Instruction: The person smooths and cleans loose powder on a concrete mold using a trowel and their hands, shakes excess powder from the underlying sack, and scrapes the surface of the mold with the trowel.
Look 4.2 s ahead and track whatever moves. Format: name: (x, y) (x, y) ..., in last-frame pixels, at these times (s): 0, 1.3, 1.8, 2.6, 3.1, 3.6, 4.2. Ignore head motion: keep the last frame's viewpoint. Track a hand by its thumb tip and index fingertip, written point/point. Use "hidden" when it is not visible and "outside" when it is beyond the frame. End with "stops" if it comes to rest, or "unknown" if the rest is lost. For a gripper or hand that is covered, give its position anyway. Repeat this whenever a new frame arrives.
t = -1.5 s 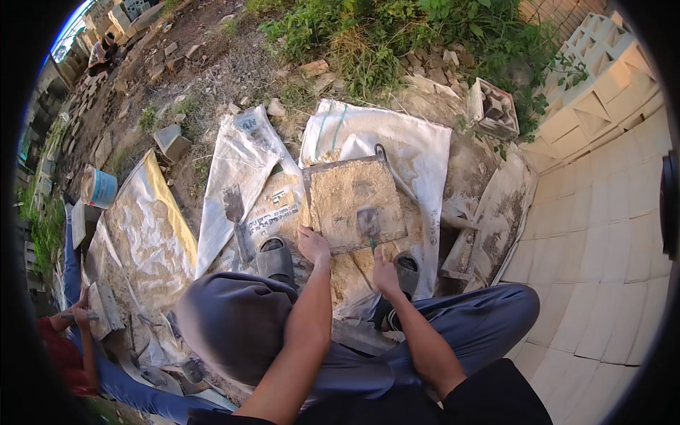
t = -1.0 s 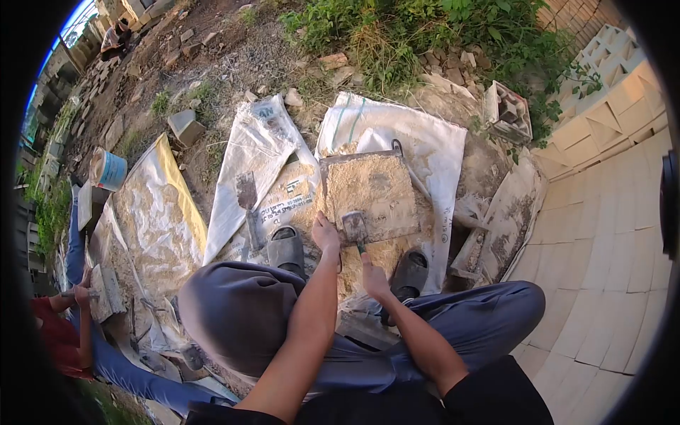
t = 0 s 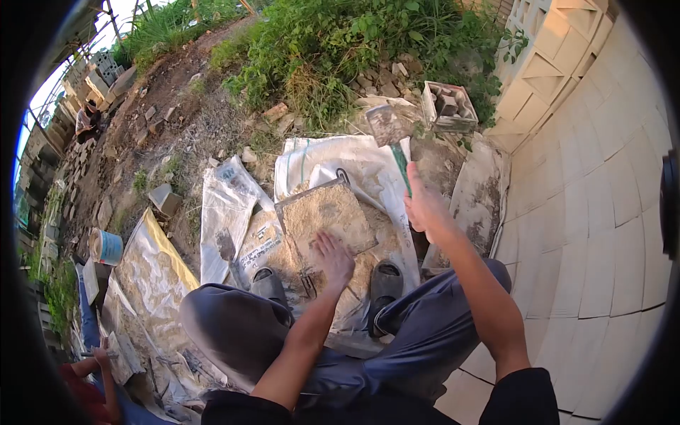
green-handled trowel: (395, 147) (405, 147) (399, 143) (355, 199) (366, 208) (370, 206) (362, 183)
left hand: (345, 244)/(324, 230) (348, 201)/(335, 187) (371, 234)/(371, 215) (312, 208)/(298, 193) (312, 207)/(299, 191) unknown
right hand: (408, 165)/(408, 203) (417, 162)/(410, 199) (412, 159)/(405, 194) (370, 197)/(384, 212) (375, 203)/(391, 211) (383, 194)/(396, 206) (377, 182)/(386, 196)

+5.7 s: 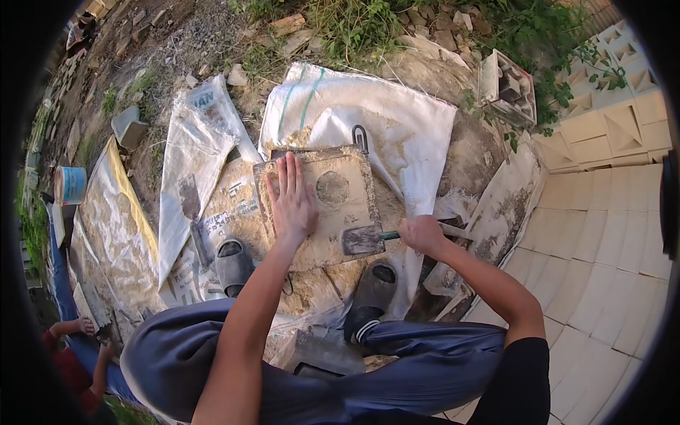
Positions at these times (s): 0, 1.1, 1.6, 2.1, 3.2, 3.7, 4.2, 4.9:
green-handled trowel: (375, 238) (402, 183) (420, 198) (454, 224) (458, 210) (464, 221) (462, 225) (442, 208)
left hand: (310, 186)/(296, 159) (344, 216)/(336, 187) (310, 201)/(307, 171) (310, 202)/(287, 177) (327, 249)/(312, 223) (323, 216)/(305, 186) (357, 188)/(359, 162) (316, 173)/(305, 150)
right hand: (402, 223)/(412, 238) (440, 198)/(445, 209) (422, 264)/(445, 234) (481, 268)/(446, 298) (480, 262)/(443, 282) (488, 267)/(437, 294) (495, 260)/(452, 296) (474, 248)/(428, 287)

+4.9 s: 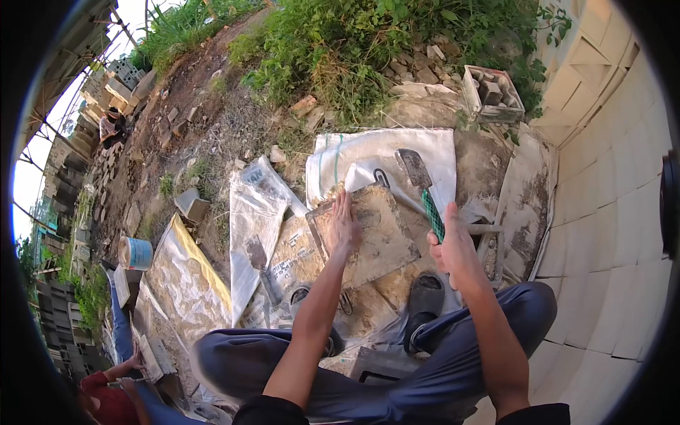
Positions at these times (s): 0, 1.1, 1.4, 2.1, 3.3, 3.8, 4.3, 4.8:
green-handled trowel: (424, 189) (417, 171) (398, 207) (410, 266) (426, 307) stops
white sack with green print: (289, 263) (289, 263) (289, 263) (289, 263) (302, 310) (289, 311) (291, 311) (304, 316)
left hand: (350, 207)/(339, 193) (366, 209)/(347, 191) (375, 216)/(371, 198) (334, 265)/(337, 259) (329, 340)/(335, 346) (311, 337)/(306, 338) (314, 343)/(318, 352) (312, 251)/(302, 236)
right hand: (452, 205)/(434, 247) (428, 180)/(412, 208) (406, 210)/(394, 232) (398, 281)/(399, 295) (379, 311)/(390, 304) (373, 309)/(379, 307) (332, 333)/(335, 324) (345, 312)/(362, 302)

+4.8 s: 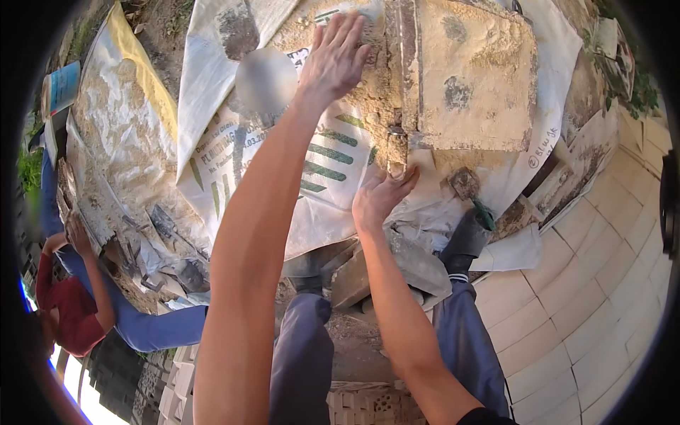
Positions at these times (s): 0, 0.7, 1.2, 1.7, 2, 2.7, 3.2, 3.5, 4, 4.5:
green-handled trowel: (474, 199) (474, 199) (474, 199) (474, 199) (474, 199) (474, 199) (467, 194) (490, 176) (506, 139) (506, 139)
left hand: (365, 48)/(354, 17) (398, 173)/(388, 149) (502, 176)/(525, 168) (539, 94)/(537, 70) (534, 95)/(539, 74) (405, 201)/(419, 200) (370, 114)/(372, 88) (367, 117)/(375, 94) (403, 181)/(391, 151) (451, 172)/(455, 145)
right hand: (383, 170)/(415, 164) (506, 183)/(512, 167) (536, 125)/(542, 106) (512, 83)/(512, 63) (511, 135)/(519, 114) (455, 183)/(466, 161) (487, 215)/(483, 198) (503, 202)/(506, 189) (473, 160)/(485, 142) (472, 163)/(475, 142)

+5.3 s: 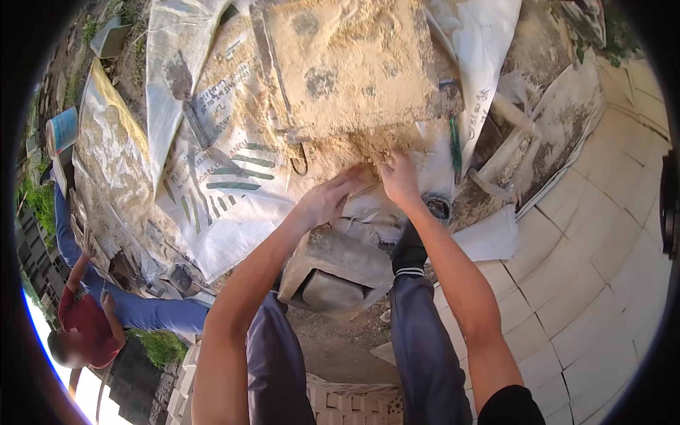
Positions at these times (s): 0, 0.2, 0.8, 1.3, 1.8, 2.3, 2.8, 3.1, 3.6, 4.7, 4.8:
left hand: (345, 197)/(360, 179) (346, 208)/(365, 198) outside outside (244, 36)/(265, 50) (251, 34)/(267, 47) (253, 34)/(263, 43) (258, 38)/(269, 51) stops
right hand: (374, 162)/(377, 153) (381, 149)/(373, 158) outside outside outside/(277, 11) outside/(277, 1) outside outside/(283, 4) outside/(271, 1) outside/(276, 4) outside/(277, 5)

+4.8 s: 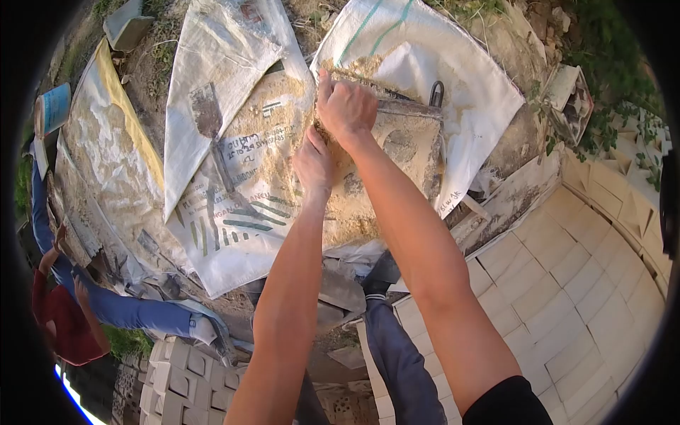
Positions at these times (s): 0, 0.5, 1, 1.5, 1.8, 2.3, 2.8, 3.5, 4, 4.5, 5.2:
white sack with green print: (255, 204) (255, 204) (255, 204) (255, 204) (255, 204) (274, 224) (280, 235) (276, 228) (252, 225) (240, 213) (240, 213)
white sack with teal stripes: (460, 85) (460, 85) (460, 85) (460, 85) (380, 188) (373, 207) (385, 212) (382, 226) (393, 242) (404, 251) (404, 251)
left hand: (313, 130)/(316, 139) (324, 129)/(311, 119) (357, 269)/(356, 262) (347, 252)/(346, 242) (361, 246)/(366, 230) (338, 254)/(329, 243) (343, 270)/(353, 264) (334, 257)/(341, 244) (290, 248)/(295, 242) (303, 269)/(305, 269) (349, 219)/(345, 201)
right hand: (324, 74)/(335, 101) (351, 95)/(353, 92) (405, 260)/(405, 256) (395, 252)/(419, 250) (399, 244)/(406, 245) (392, 264)/(389, 253) (385, 258)/(399, 244) (391, 238)/(397, 230) (362, 258)/(362, 253) (381, 246)/(383, 240) (371, 227)/(375, 213)

